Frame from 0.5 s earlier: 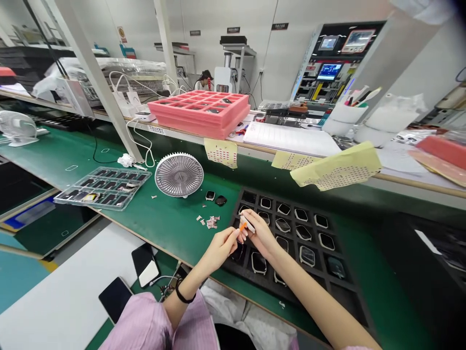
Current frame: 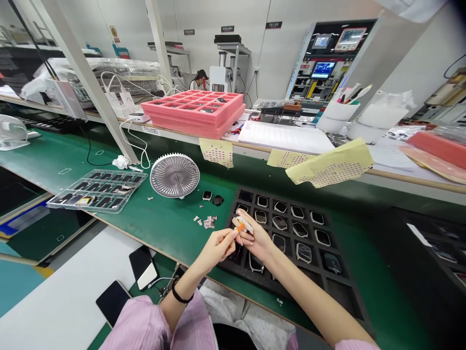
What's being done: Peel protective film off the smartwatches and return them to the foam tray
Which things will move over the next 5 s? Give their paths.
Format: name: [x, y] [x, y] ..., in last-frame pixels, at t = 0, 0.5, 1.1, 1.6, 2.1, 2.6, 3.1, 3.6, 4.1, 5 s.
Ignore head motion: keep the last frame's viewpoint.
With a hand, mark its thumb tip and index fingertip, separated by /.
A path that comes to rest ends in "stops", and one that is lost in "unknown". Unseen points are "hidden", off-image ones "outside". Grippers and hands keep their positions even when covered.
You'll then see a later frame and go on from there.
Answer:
orange pry tool: [238, 229] [227, 221] [204, 218] [204, 221] [205, 221] [245, 232] [255, 239] [247, 232] [216, 225] [233, 217]
silver smartwatch: [256, 236] [256, 236] [256, 236] [256, 236] [256, 231] [263, 231] [264, 236] [258, 236] [263, 229] [263, 233]
left hand: [238, 230]/[240, 244] [235, 223]/[231, 235] [211, 219]/[207, 231] [207, 221]/[205, 232] [207, 221]/[206, 230] [242, 232]/[243, 244] [255, 240]/[253, 257] [255, 234]/[249, 247] [227, 225]/[219, 237] [231, 222]/[232, 225]
right hand: [239, 212]/[240, 217] [235, 217]/[235, 214] [243, 210]/[244, 210] [247, 219]/[246, 215] [253, 232]/[252, 225] [262, 222]/[261, 223] [258, 222]/[259, 229] [255, 226]/[253, 224] [261, 224]/[261, 222] [276, 237]/[276, 235]

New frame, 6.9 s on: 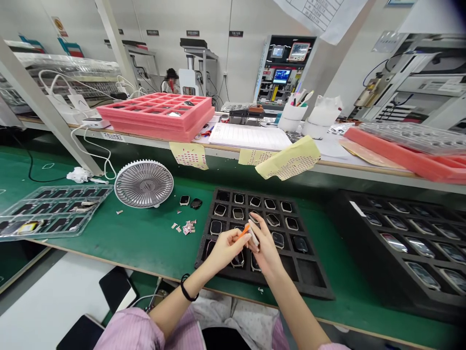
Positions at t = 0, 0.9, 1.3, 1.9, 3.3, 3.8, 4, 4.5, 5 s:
orange pry tool: [244, 230] [185, 228] [219, 226] [253, 240] [251, 240] [251, 240] [246, 234] [201, 222] [173, 223]
silver smartwatch: [277, 239] [277, 239] [277, 233] [263, 236] [259, 238] [259, 239] [256, 238] [284, 232] [278, 239]
left hand: [251, 234]/[246, 247] [190, 227]/[186, 236] [218, 230]/[220, 236] [252, 241]/[252, 257] [248, 241]/[248, 257] [251, 241]/[251, 257] [250, 236]/[247, 252] [208, 224]/[203, 235] [179, 223]/[176, 225]
right hand: [249, 222]/[249, 215] [281, 234]/[282, 224] [270, 230]/[268, 224] [260, 224]/[258, 227] [256, 225]/[255, 230] [254, 227]/[255, 230] [255, 227]/[254, 231] [278, 227]/[277, 226] [299, 236]/[300, 238]

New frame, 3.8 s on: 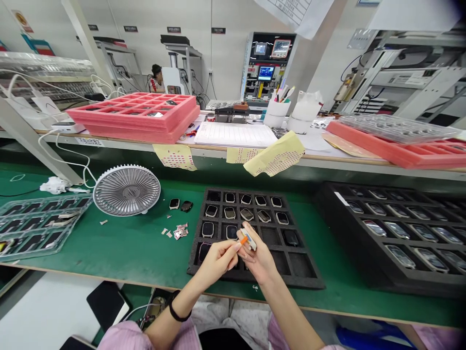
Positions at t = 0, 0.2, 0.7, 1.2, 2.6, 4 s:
orange pry tool: [242, 241] [237, 235] [190, 227] [162, 229] [249, 246] [184, 230]
silver smartwatch: [249, 239] [246, 239] [274, 229] [269, 236] stops
black smartwatch: [290, 237] [290, 237] [291, 237] [291, 238] [258, 240] [294, 234]
left hand: [241, 242]/[243, 258] [240, 237]/[238, 254] [198, 228]/[194, 240] [169, 229]/[166, 231] [246, 248]/[249, 265] [191, 232]/[188, 243]
right hand: [244, 227]/[246, 230] [245, 227]/[245, 231] [268, 224]/[268, 223] [289, 231]/[291, 233] [255, 226]/[254, 231] [287, 227]/[288, 227]

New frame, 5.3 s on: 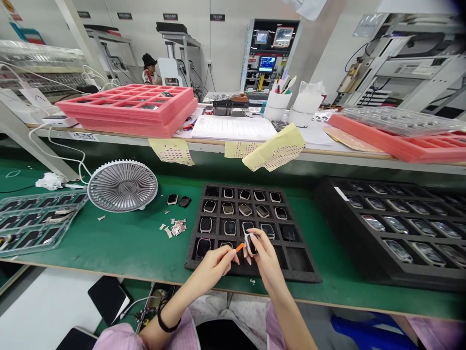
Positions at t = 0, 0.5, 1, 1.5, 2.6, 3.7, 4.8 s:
orange pry tool: [238, 248] [240, 250] [240, 251] [227, 243] [223, 248] [229, 249] [195, 233]
silver smartwatch: [250, 244] [248, 246] [247, 248] [241, 247] hidden hidden hidden
left hand: [235, 250]/[237, 265] [238, 251]/[240, 269] [240, 252]/[242, 271] [233, 244]/[227, 259] [219, 247]/[221, 262] [227, 251]/[228, 268] [200, 237]/[198, 252]
right hand: [250, 235]/[247, 233] [245, 233]/[244, 237] [241, 235]/[242, 242] [243, 237]/[240, 237] [231, 235]/[229, 235] [231, 234]/[231, 233] [232, 239]/[230, 236]

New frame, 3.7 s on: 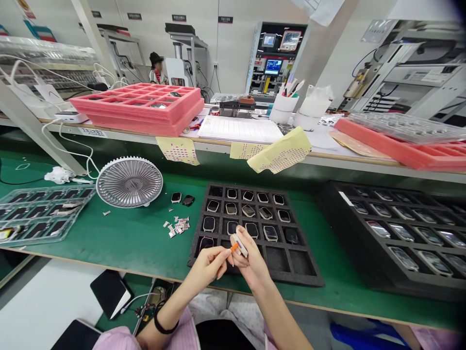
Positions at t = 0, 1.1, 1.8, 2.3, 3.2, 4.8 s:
orange pry tool: [233, 248] [199, 231] [175, 227] [186, 218] [215, 241] [170, 232]
silver smartwatch: [240, 245] [239, 243] [234, 248] [231, 251] stops
purple smartwatch: [206, 244] [206, 244] [206, 249] [203, 252] [223, 243] [213, 245]
left hand: [231, 250]/[232, 267] [204, 235]/[202, 249] [181, 226]/[182, 231] [186, 220]/[192, 227] [213, 241]/[214, 257] [177, 228]/[175, 234]
right hand: [236, 233]/[236, 232] [236, 238]/[234, 236] [207, 249]/[204, 245] [201, 249]/[200, 245] [220, 226]/[221, 225] [211, 236]/[212, 232]

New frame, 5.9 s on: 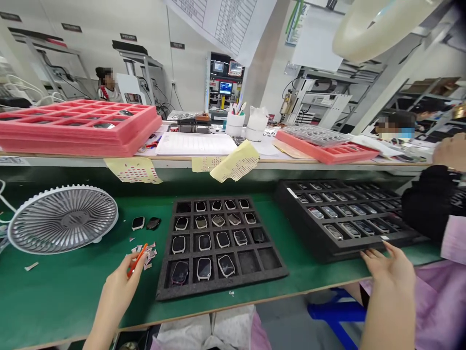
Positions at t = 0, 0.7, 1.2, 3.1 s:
orange pry tool: [138, 260] [123, 264] [116, 272] [152, 264]
black foam tray of smartwatches with white label: [344, 211] [344, 211] [350, 201] [220, 235]
left hand: [146, 256]/[144, 258] [133, 261]/[132, 264] [126, 268]/[125, 270] [160, 262]/[159, 254]
right hand: [383, 233]/[378, 241] [390, 240]/[389, 244] [364, 212]/[366, 213] [287, 253]/[288, 238]

